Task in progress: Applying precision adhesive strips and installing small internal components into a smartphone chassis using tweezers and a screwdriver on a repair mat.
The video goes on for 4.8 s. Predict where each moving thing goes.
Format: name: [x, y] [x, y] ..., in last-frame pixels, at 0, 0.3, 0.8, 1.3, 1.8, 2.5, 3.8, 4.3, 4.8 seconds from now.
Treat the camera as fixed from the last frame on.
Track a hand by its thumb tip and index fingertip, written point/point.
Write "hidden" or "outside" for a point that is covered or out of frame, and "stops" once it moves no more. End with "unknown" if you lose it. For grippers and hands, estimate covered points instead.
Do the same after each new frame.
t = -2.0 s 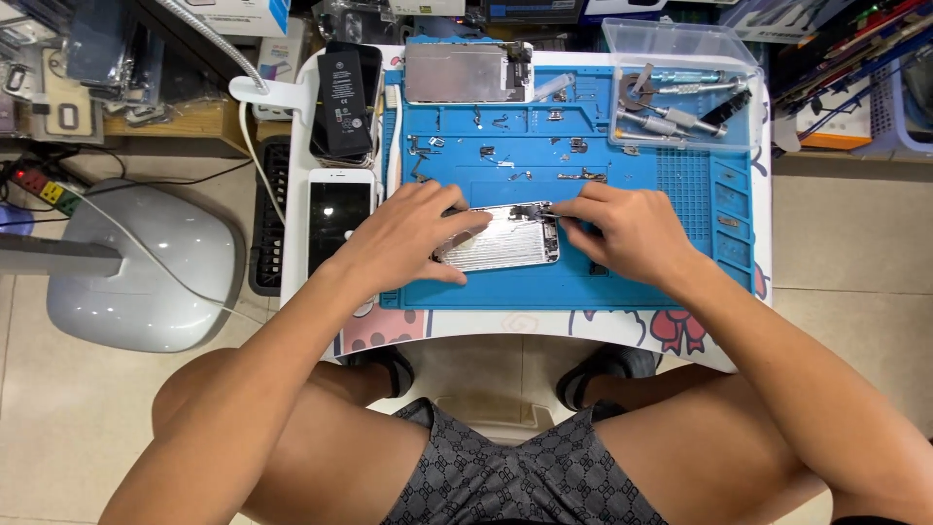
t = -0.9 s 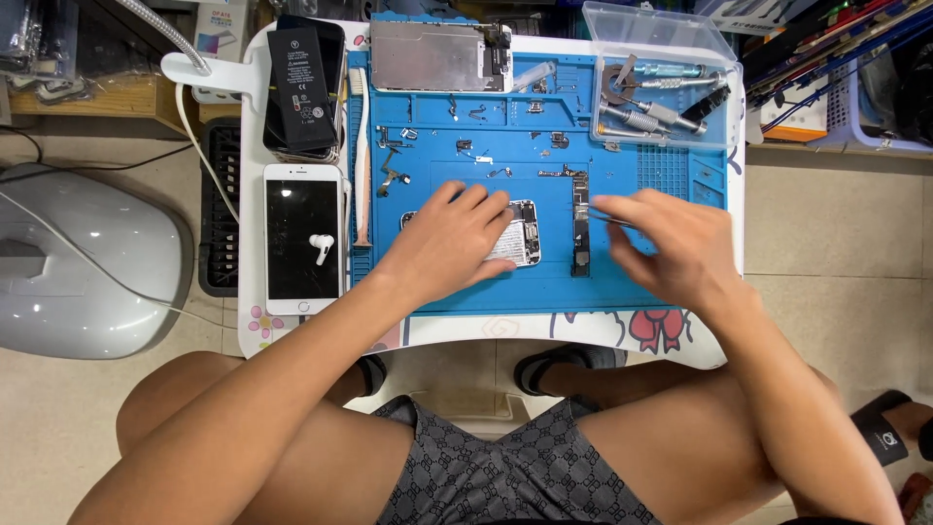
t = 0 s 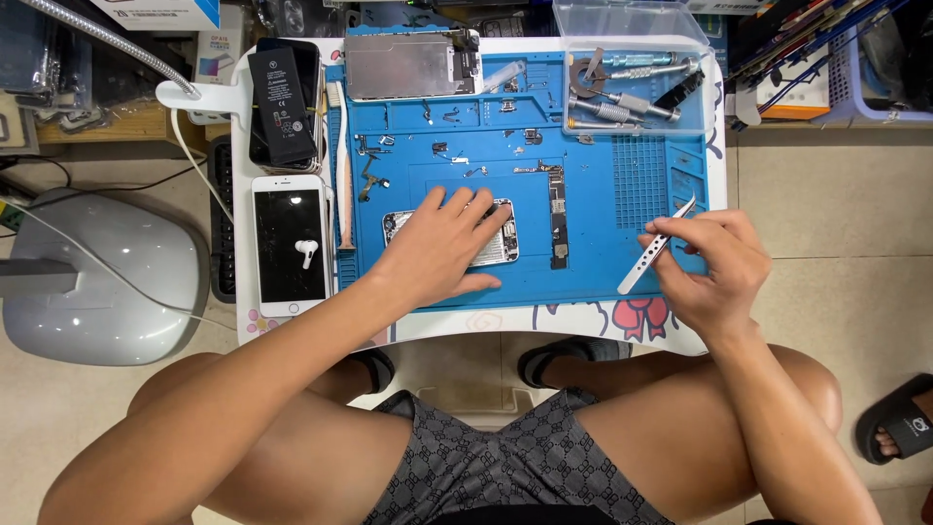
curved metal tweezers: [653, 251] [681, 242] [663, 256] [665, 260] [662, 259] [598, 168] [564, 177] [651, 301] [599, 322]
left hand: [500, 286]/[501, 205] [494, 273]/[502, 208] [492, 269]/[500, 217] [491, 269]/[498, 217] [491, 270]/[498, 217] [489, 270]/[497, 218] [494, 207]/[494, 219] [520, 256]/[512, 247] [523, 263]/[514, 252]
right hand: [652, 228]/[656, 227] [648, 229]/[651, 217] [631, 244]/[633, 243] [633, 251]/[634, 254] [634, 250]/[632, 254] [565, 176]/[561, 181] [535, 190]/[528, 200] [598, 286]/[605, 270] [582, 307]/[554, 289]

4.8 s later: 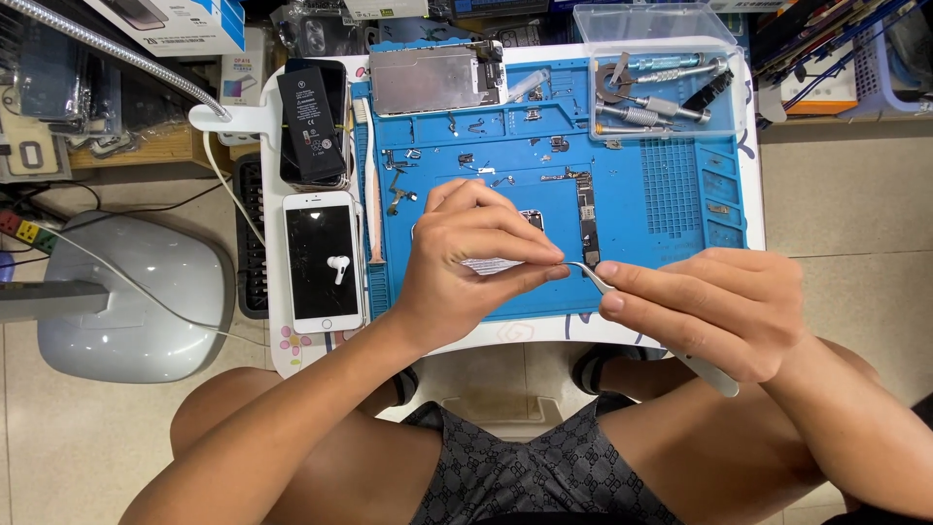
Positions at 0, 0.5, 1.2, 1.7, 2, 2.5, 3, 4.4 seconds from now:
curved metal tweezers: [656, 332] [647, 330] [599, 199] [586, 193] [583, 195] [584, 194] [586, 194] [685, 181]
left hand: [569, 272]/[560, 261] [567, 273]/[560, 263] [526, 251]/[527, 219] [530, 267]/[527, 226] stops
right hand: [637, 317]/[605, 299] [629, 320]/[600, 304] [586, 198]/[581, 202] [567, 203]/[565, 201] [565, 204]/[563, 201] [567, 205]/[563, 199] [568, 204]/[564, 202] [663, 174]/[651, 174]

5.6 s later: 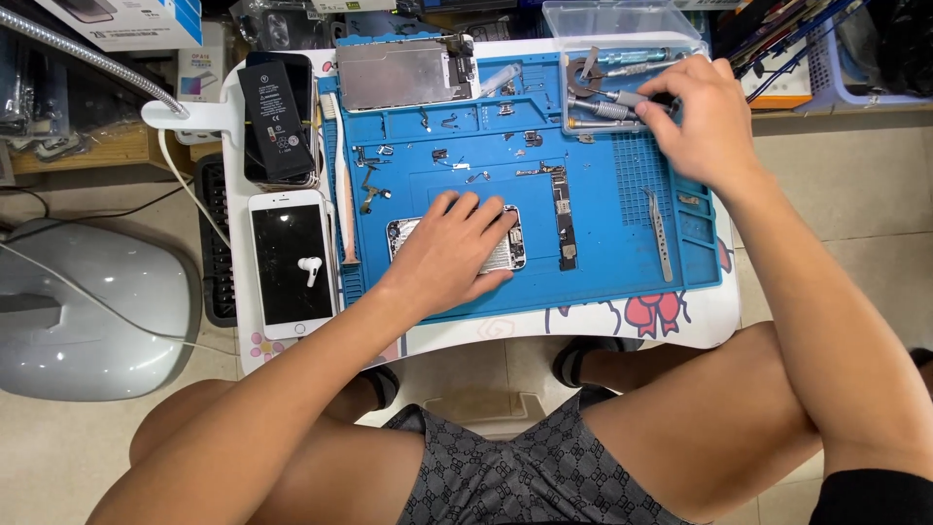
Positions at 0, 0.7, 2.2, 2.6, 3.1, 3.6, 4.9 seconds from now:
silver precision screwdriver: [631, 99] [553, 178] [544, 182] [536, 192] [519, 198] stops
right hand: [638, 105]/[640, 91] [547, 182]/[546, 170] [528, 198]/[526, 184] [523, 200]/[519, 177] [523, 176]/[516, 184] [516, 171]/[515, 173] [509, 172]/[512, 170]

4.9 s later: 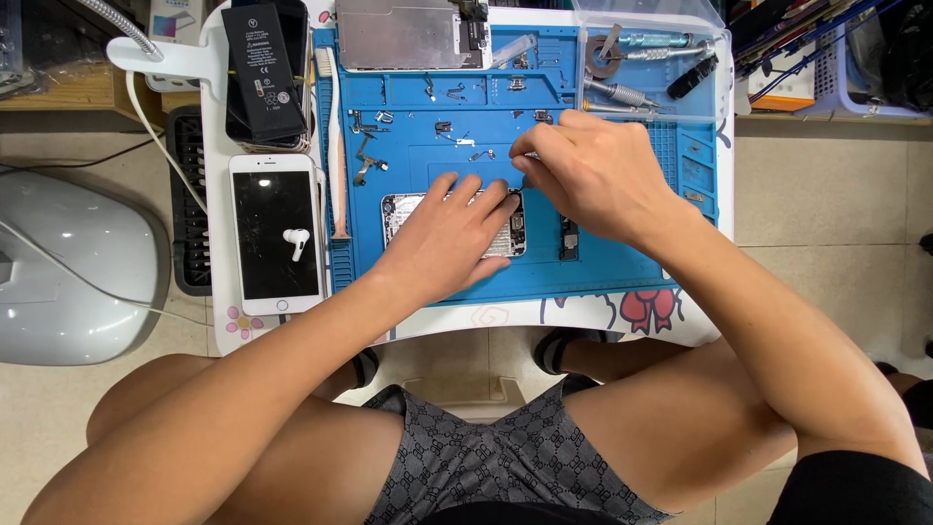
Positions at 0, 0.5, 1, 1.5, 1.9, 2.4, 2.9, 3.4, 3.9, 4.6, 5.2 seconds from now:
silver precision screwdriver: [528, 178] [530, 172] [532, 174] [665, 105] [704, 72] [656, 80] [655, 88] stops
left hand: [506, 258]/[508, 204] [505, 260]/[503, 205] [504, 259]/[500, 206] [510, 262]/[505, 195] [509, 262]/[500, 202] [508, 262]/[502, 203] [504, 258]/[504, 205] [486, 260]/[501, 202] [484, 265]/[481, 210] [480, 270]/[475, 222] [479, 268]/[480, 220]
right hand: [524, 151]/[527, 149] [526, 145]/[524, 141] [522, 154]/[526, 145] [691, 95]/[679, 89] [719, 83]/[721, 69] [673, 89]/[675, 74] [549, 195]/[550, 191] [516, 219]/[526, 212] [518, 209]/[533, 206] [513, 218]/[519, 208] [514, 221]/[524, 215]

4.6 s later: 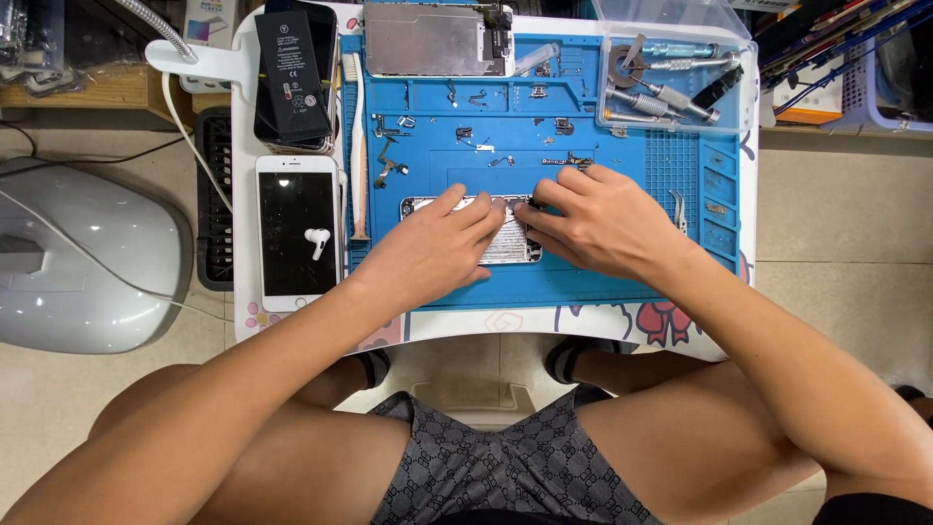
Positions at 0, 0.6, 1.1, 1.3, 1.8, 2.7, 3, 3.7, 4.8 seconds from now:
left hand: [493, 276]/[490, 228] [492, 275]/[494, 227] [493, 275]/[497, 222] [494, 272]/[498, 221] [491, 272]/[497, 224] [483, 272]/[498, 220] [484, 273]/[498, 221] [494, 272]/[499, 218] [512, 257]/[520, 208]
right hand: [528, 226]/[534, 216] [529, 229]/[539, 223] [534, 225]/[532, 216] [528, 214]/[531, 214] [518, 195]/[522, 196] [514, 198]/[530, 198] [520, 195]/[531, 199] [535, 200]/[532, 200] [557, 192]/[544, 172]

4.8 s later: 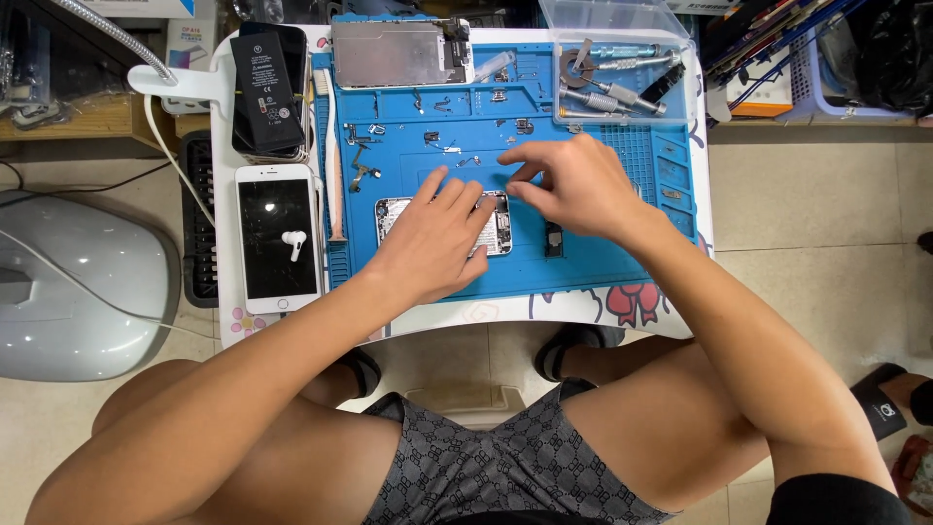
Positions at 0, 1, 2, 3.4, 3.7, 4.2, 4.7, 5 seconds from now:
curved metal tweezers: hidden [642, 233] [647, 223] [642, 218] [641, 218] [642, 215] [594, 183] [572, 183]
left hand: [484, 248]/[489, 202] [487, 250]/[490, 203] [489, 256]/[492, 204] [489, 256]/[490, 205] [490, 256]/[489, 205] [490, 256]/[489, 206] [494, 220]/[498, 199] [498, 213]/[503, 212]
right hand: [521, 184]/[507, 166] [629, 227]/[642, 231] [619, 229]/[613, 219] [616, 227]/[613, 221] [616, 227]/[613, 221] [616, 226]/[613, 220] [559, 196]/[555, 194] [540, 201]/[534, 198]

